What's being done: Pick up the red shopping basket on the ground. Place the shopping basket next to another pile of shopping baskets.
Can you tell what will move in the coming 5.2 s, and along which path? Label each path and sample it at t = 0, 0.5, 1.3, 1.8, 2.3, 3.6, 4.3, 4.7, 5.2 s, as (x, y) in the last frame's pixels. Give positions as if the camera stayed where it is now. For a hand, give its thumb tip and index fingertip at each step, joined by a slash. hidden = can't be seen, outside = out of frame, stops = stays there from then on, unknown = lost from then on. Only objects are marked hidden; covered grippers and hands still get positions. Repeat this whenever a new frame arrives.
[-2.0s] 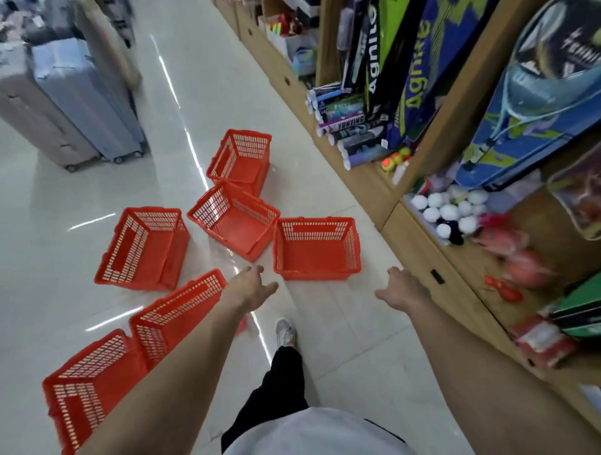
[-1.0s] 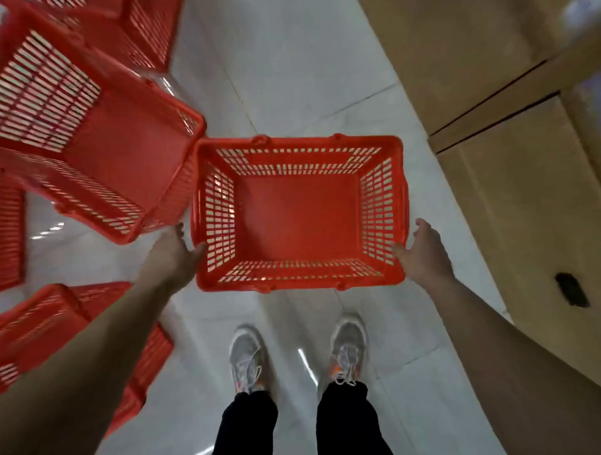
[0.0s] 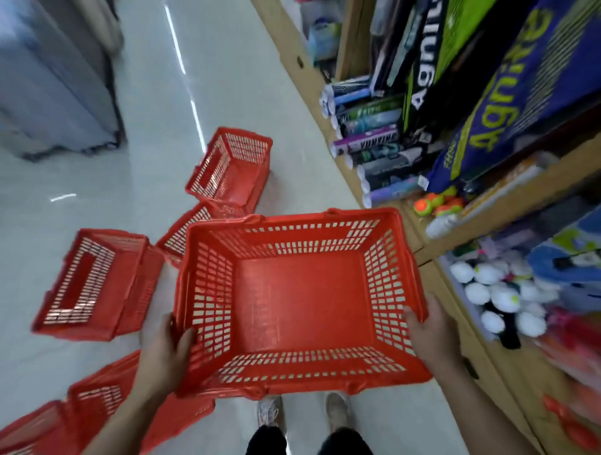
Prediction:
red shopping basket: (300, 302) (195, 422) outside outside outside outside outside stops
left hand: (191, 335)/(185, 322) outside unknown
right hand: (405, 309)/(411, 291) (321, 346)/(311, 325) unknown

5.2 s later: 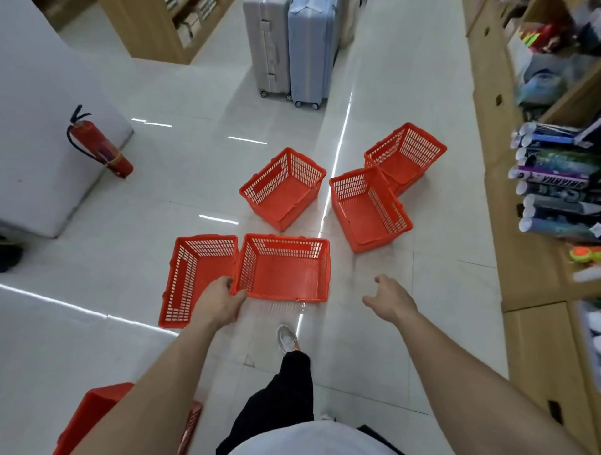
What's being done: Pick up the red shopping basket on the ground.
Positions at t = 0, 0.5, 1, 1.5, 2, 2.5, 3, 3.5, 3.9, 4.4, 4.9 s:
red shopping basket: (285, 269) (285, 269) (286, 269) (295, 275) (263, 253) (160, 333) outside outside outside outside outside
left hand: (247, 288)/(236, 285) (244, 250)/(233, 248) (248, 267)/(238, 260) (251, 278)/(243, 273) (199, 276)/(187, 272) outside outside outside outside outside outside
right hand: (363, 298)/(377, 280) (315, 246)/(327, 240) (323, 271)/(328, 262) (335, 267)/(338, 262) (315, 219)/(316, 208) (195, 232)/(183, 219) (27, 430)/(15, 410) outside (31, 442)/(32, 423) (65, 430)/(71, 409) (87, 454)/(103, 421)

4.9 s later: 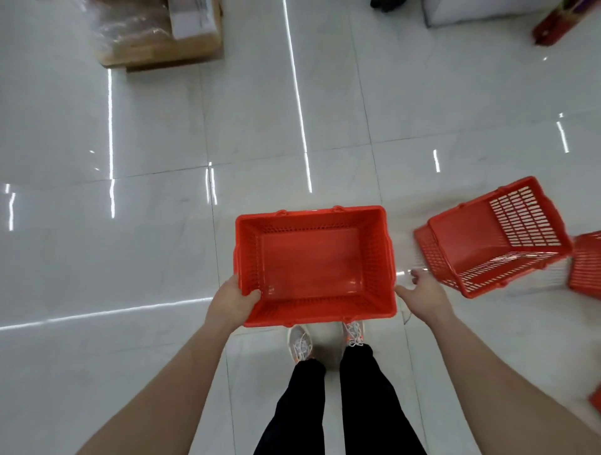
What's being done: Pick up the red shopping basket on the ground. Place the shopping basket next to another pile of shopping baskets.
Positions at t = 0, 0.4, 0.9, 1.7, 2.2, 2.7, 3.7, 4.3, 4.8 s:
red shopping basket: (315, 266) (321, 253) stops
left hand: (262, 290)/(246, 281) (437, 293)/(399, 250) outside outside outside outside outside outside outside
right hand: (394, 288)/(412, 275) (592, 362)/outside outside outside outside outside outside outside outside

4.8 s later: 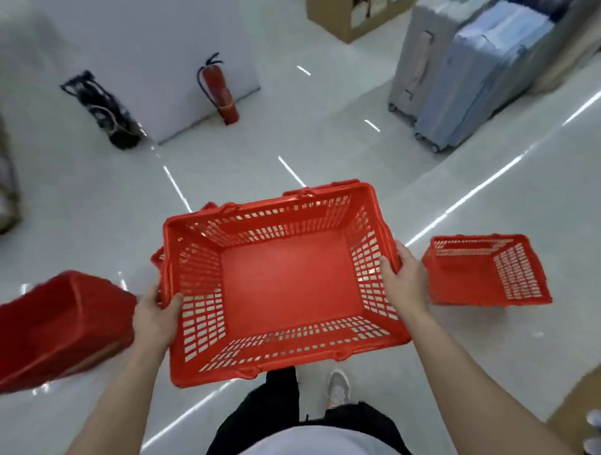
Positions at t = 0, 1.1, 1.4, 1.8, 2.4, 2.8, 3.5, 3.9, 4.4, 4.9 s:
red shopping basket: (285, 283) outside outside outside (8, 330) (31, 337) (31, 327) stops
left hand: (183, 293)/(173, 282) outside outside outside outside outside outside outside (126, 390)/(153, 340) (324, 327)/(335, 290)
right hand: (383, 259)/(387, 243) outside outside outside (16, 293)/(20, 287) (38, 319)/(48, 303) outside (39, 410)/(84, 401) outside outside

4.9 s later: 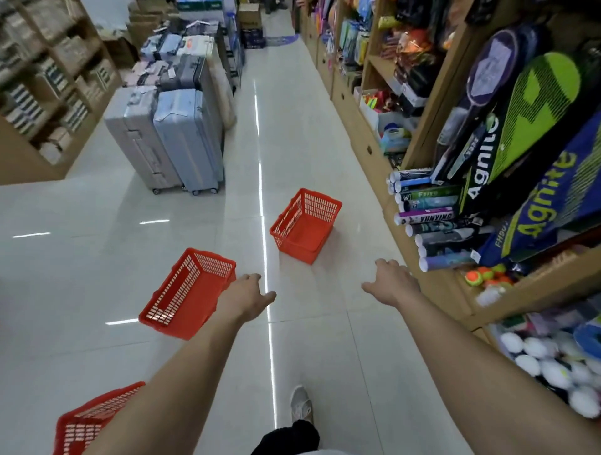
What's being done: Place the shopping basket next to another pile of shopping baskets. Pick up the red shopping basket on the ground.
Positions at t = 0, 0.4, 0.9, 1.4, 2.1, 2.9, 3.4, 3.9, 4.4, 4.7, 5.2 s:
red shopping basket: (306, 224) (306, 224) (306, 224) (306, 224) (307, 226) (263, 188) (226, 226) (183, 355) outside outside outside
left hand: (274, 291)/(257, 275) (289, 219)/(274, 211) (296, 178)/(282, 180) (290, 185)/(279, 192) (290, 232)/(280, 238) (247, 203)/(240, 208) (246, 270)/(239, 285) (241, 429)/outside outside outside unknown
right hand: (363, 283)/(379, 265) (361, 216)/(373, 207) (357, 164)/(360, 161) (328, 155)/(330, 153) (318, 197)/(318, 194) (269, 145)/(265, 144) (204, 166)/(190, 164) (107, 296)/(83, 303) outside outside outside

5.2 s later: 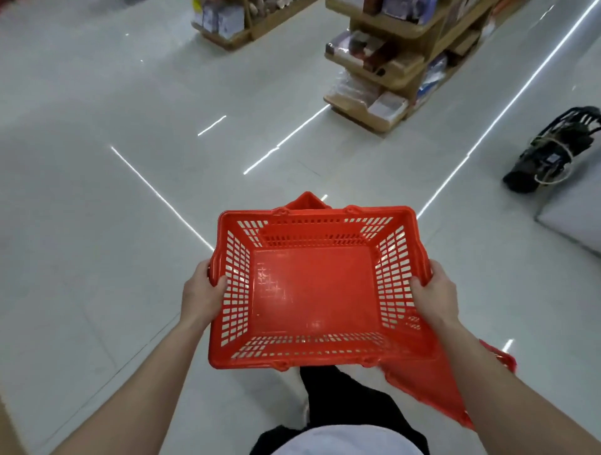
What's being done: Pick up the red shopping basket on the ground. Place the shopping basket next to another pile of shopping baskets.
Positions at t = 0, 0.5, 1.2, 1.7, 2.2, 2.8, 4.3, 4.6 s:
red shopping basket: (317, 288) (316, 257) (316, 257) (318, 243) stops
left hand: (229, 270)/(218, 261) (268, 195)/(263, 188) (283, 202)/(283, 193) (308, 228)/(312, 209) (410, 354)/(430, 324) outside outside outside
right hand: (415, 279)/(420, 263) (386, 266)/(394, 262) (350, 273)/(365, 273) (353, 283)/(375, 292) outside outside outside outside

